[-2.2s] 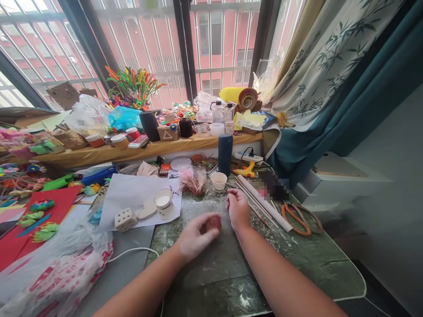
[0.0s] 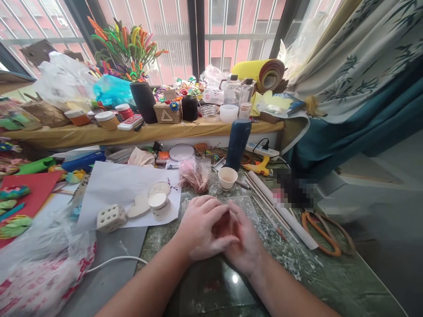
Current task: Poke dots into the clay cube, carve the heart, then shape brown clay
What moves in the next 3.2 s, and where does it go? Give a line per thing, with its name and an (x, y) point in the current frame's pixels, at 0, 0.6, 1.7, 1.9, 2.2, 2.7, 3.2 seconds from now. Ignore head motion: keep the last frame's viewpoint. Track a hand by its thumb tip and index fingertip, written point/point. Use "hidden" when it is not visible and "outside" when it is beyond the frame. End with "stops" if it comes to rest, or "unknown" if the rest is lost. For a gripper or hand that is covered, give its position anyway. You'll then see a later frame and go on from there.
brown clay lump: (223, 225) (241, 195) (260, 192) (192, 204) (219, 204) (276, 205) hidden
left hand: (235, 240)/(233, 214) (192, 187)/(202, 188) (192, 188)/(204, 188) (191, 184)/(198, 193) (227, 221)/(218, 214) (190, 187)/(198, 187) (210, 200)/(206, 209)
right hand: (228, 201)/(215, 205) (244, 211)/(243, 191) (264, 203)/(254, 190) (224, 214)/(223, 191) (225, 199)/(209, 204) (287, 191)/(275, 200) (227, 199)/(212, 203)

